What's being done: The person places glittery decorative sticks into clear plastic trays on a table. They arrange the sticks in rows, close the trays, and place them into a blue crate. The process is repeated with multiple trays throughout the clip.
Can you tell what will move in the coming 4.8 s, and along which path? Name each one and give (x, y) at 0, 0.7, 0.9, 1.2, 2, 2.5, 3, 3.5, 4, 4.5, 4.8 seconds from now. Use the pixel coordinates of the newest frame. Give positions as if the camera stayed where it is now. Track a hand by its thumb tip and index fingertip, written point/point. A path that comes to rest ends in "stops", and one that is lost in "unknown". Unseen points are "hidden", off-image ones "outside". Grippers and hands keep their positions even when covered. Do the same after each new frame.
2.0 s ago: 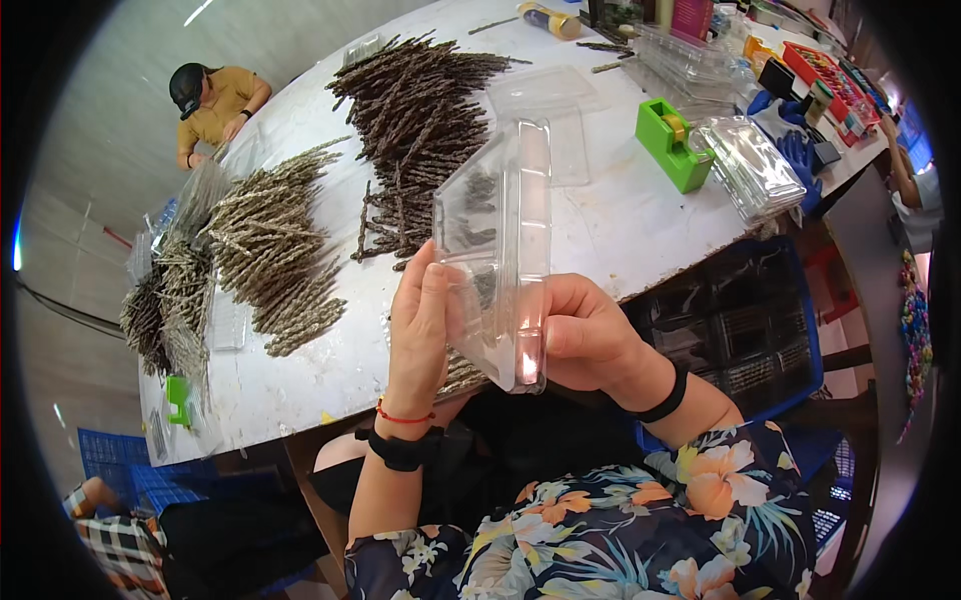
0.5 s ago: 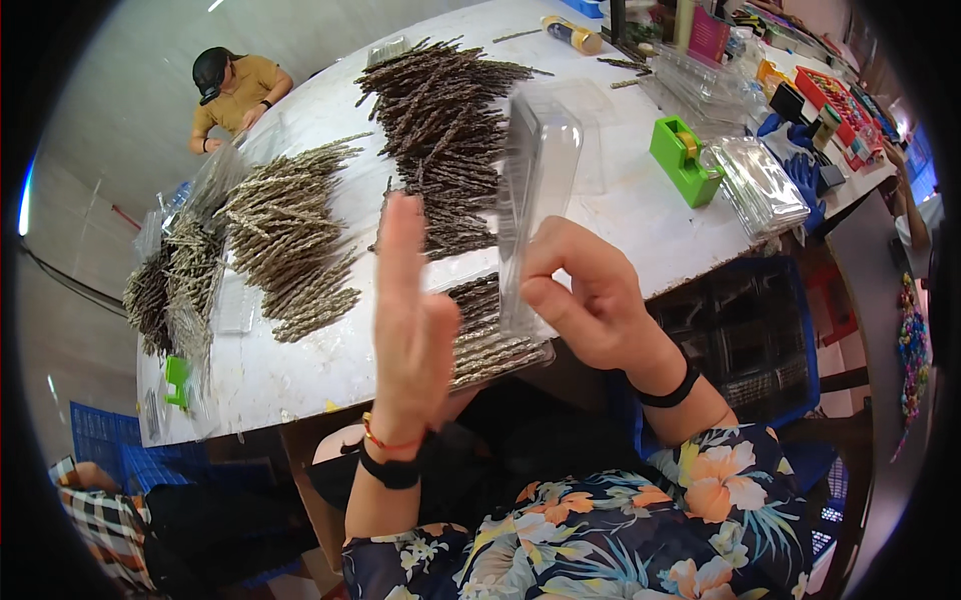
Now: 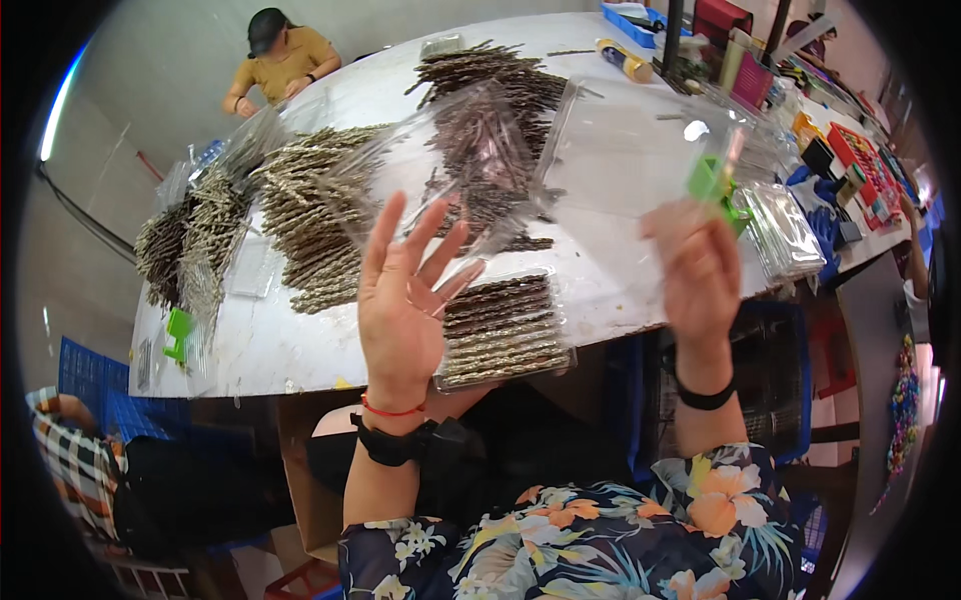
clear plastic lid: (586, 172) (544, 365) (509, 313) (498, 323) (502, 321) (417, 285) (380, 279) (384, 279) (411, 285) (439, 290) (456, 294)
dark brown glitter stick: hidden hidden hidden hidden (500, 247) (500, 247) (493, 245) (524, 259) stops
left hand: (399, 242)/(405, 196) (457, 352)/(483, 345) (380, 320)/(379, 272) (489, 383)/(454, 317) (495, 391)/(462, 323) (399, 385)/(393, 316) (384, 384)/(387, 314) (386, 384)/(388, 316) unknown
right hand: (683, 236)/(679, 256) (611, 289)/(579, 269) (568, 293)/(572, 247) (554, 299)/(565, 253) (592, 253)/(589, 242) (536, 286)/(535, 278) (538, 244)/(535, 231) (521, 314)/(512, 296) (520, 315)/(511, 297) (518, 314)/(511, 298) (541, 277)/(538, 256)

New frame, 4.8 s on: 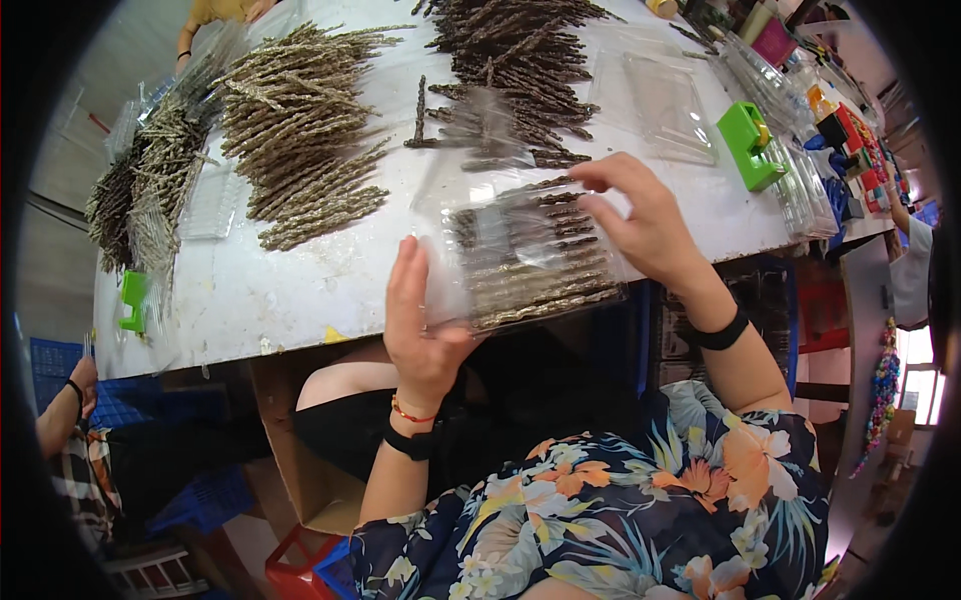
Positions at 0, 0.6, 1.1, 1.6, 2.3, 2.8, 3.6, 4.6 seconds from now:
clear plastic lid: (483, 217) (542, 246) (546, 244) (576, 265) (699, 296) (729, 254) (752, 261) (753, 264)
clear tray filled with brown and gold sticks: (532, 259) (532, 259) (546, 248) (577, 270) (698, 298) (731, 255) (754, 263) (758, 265)
left hand: (493, 340)/(426, 249) (525, 274)/(504, 214) (516, 236)/(501, 185) (515, 230)/(512, 211) (679, 273)/(675, 247) (710, 238)/(708, 219) (759, 243)/(754, 220) (754, 256)/(748, 225)
right hand: (583, 201)/(580, 177) (603, 252)/(602, 206) (596, 244)/(607, 225) (649, 235)/(614, 228) (760, 194)/(760, 189) (798, 186)/(784, 197) (727, 301)/(738, 274) (791, 264)/(779, 257)

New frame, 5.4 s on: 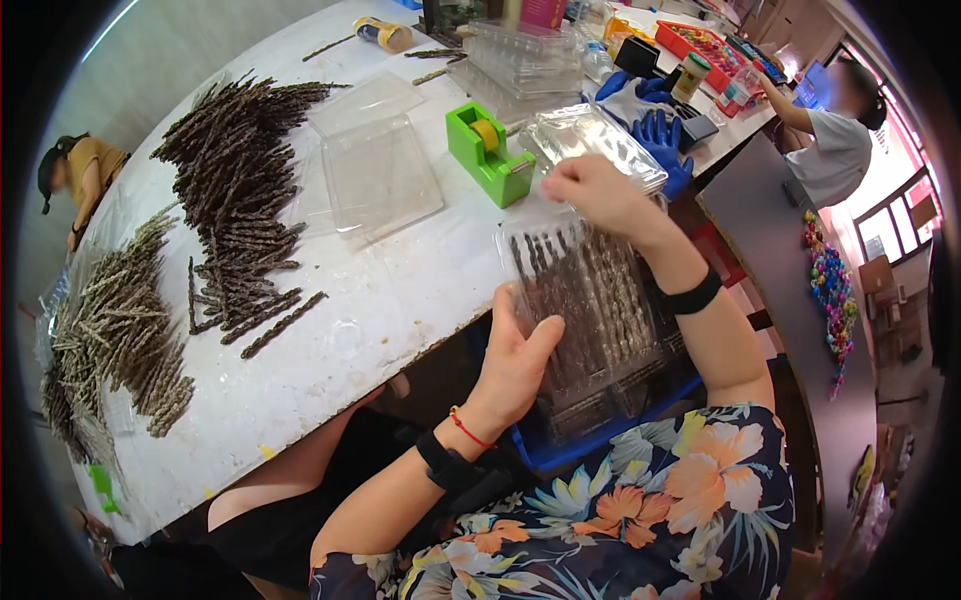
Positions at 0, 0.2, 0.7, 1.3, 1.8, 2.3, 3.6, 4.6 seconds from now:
clear plastic lid: (583, 307) (560, 306) (541, 351) (521, 414) (510, 421) (568, 355) (556, 364) (547, 359)
clear tray filled with brown and gold sticks: (583, 310) (560, 308) (541, 354) (520, 416) (510, 423) (567, 357) (556, 367) (547, 360)
left hand: (554, 314)/(540, 274) (541, 318)/(526, 282) (517, 392)/(539, 367) (498, 450)/(520, 438) (487, 422)/(486, 398) (462, 433)/(454, 410) (419, 446)/(415, 429) (415, 445)/(413, 429)
right hand: (540, 182)/(548, 195) (520, 205)/(533, 211) (574, 310)/(574, 306) (543, 311)/(541, 270) (546, 417)/(529, 397) (586, 353)/(580, 338) (513, 384)/(518, 356) (570, 375)/(565, 375)

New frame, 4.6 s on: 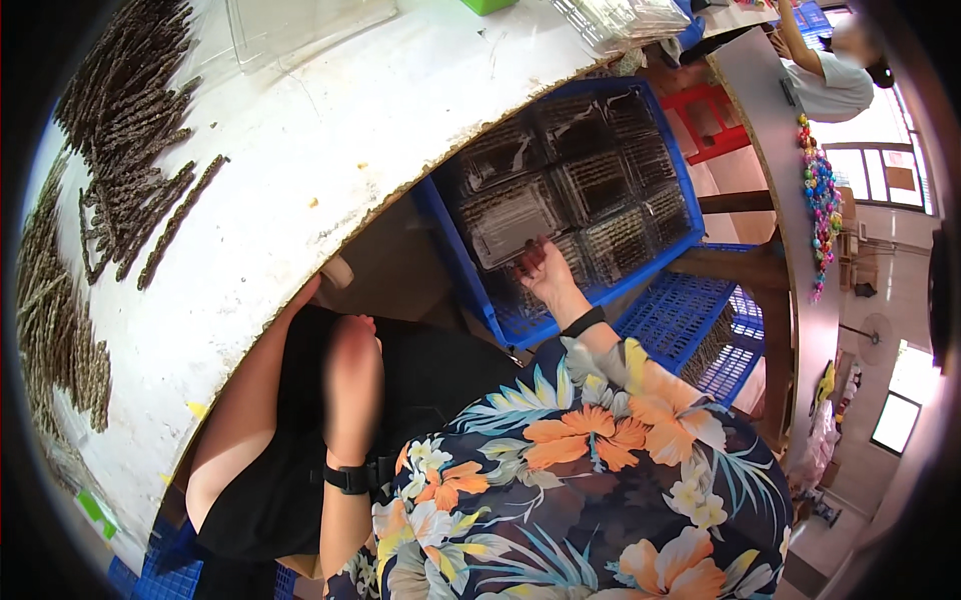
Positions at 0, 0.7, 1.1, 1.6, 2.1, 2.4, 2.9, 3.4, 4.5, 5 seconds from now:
clear grooved plastic tray: hidden hidden hidden hidden hidden hidden hidden (209, 588) (158, 430) (218, 393)
left hand: (372, 341)/(367, 319) (372, 337)/(370, 318) (376, 339)/(371, 319) (210, 481)/(196, 454) (287, 501)/(288, 497) (337, 458)/(328, 479) (318, 463)/(310, 465) (250, 575)/(256, 586) (263, 469)/(221, 481) (247, 428)/(225, 410)
right hand: (539, 237)/(531, 237) (532, 282)/(528, 286) (559, 239)/(556, 237) (388, 262)/(381, 257) (263, 295)/(187, 298) (274, 277)/(190, 275) (270, 274)/(209, 265) (250, 373)/(208, 362) (167, 353)/(201, 370) (178, 244)/(193, 238)

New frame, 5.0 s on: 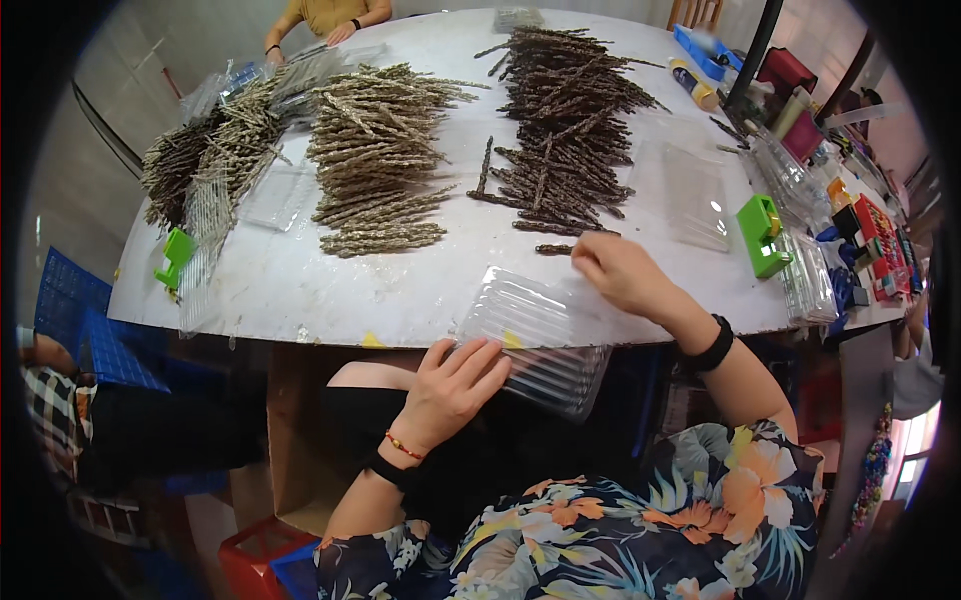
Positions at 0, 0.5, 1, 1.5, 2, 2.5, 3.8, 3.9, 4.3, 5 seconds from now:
clear grooved plastic tray: (535, 342) (546, 303) (555, 311) stops
dark brown glitter stick: (578, 250) (577, 234) (558, 251) (545, 267) (548, 268) stops
dark brown glitter stick: (563, 229) (563, 229) (563, 229) (563, 229) (563, 229) (563, 229) (556, 224) (558, 211) (570, 244) (555, 277)
left hand: (493, 379)/(503, 355) (523, 364)/(524, 338) (537, 372)/(538, 344) stops
right hand: (578, 255)/(582, 261) (582, 243)/(577, 237) (571, 255)/(568, 246) (561, 269)/(566, 264) (566, 269)/(566, 264) (568, 268)/(566, 261) (561, 223)/(561, 218) (548, 209)/(547, 201) (569, 241)/(566, 233) (555, 216)/(556, 209)

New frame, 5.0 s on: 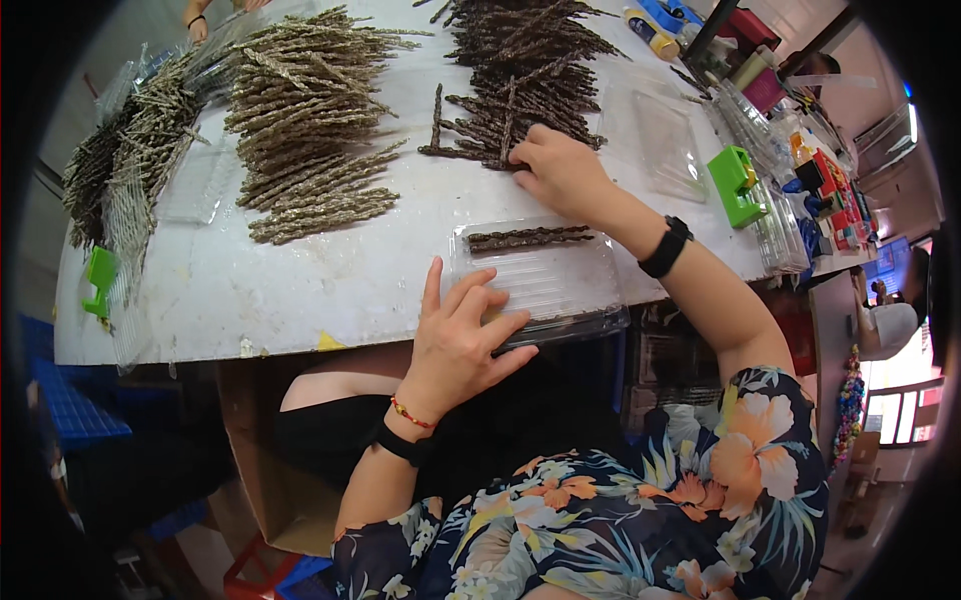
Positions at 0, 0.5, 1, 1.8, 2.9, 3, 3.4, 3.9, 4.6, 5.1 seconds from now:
dark brown glitter stick: (522, 168) (549, 177) (521, 247) (519, 257) stops
dark brown glitter stick: hidden hidden hidden (511, 123) (502, 274) (523, 267) stops
dark brown glitter stick: (437, 117) (437, 117) (437, 117) (437, 117) (437, 117) (437, 117) (423, 105) (462, 116) (525, 193) (525, 193)
dark brown glitter stick: (508, 122) (508, 122) (508, 122) (508, 122) (508, 122) (508, 122) (432, 110) (478, 133) (586, 170) (537, 235)
right hand: (519, 173)/(519, 165) (522, 154)/(517, 156) (521, 242)/(513, 235) (494, 132)/(490, 113) (504, 274)/(502, 266) (499, 246)/(496, 241) (413, 136)/(427, 120) (495, 134)/(492, 145) (583, 184)/(566, 175) (541, 252)/(538, 234)

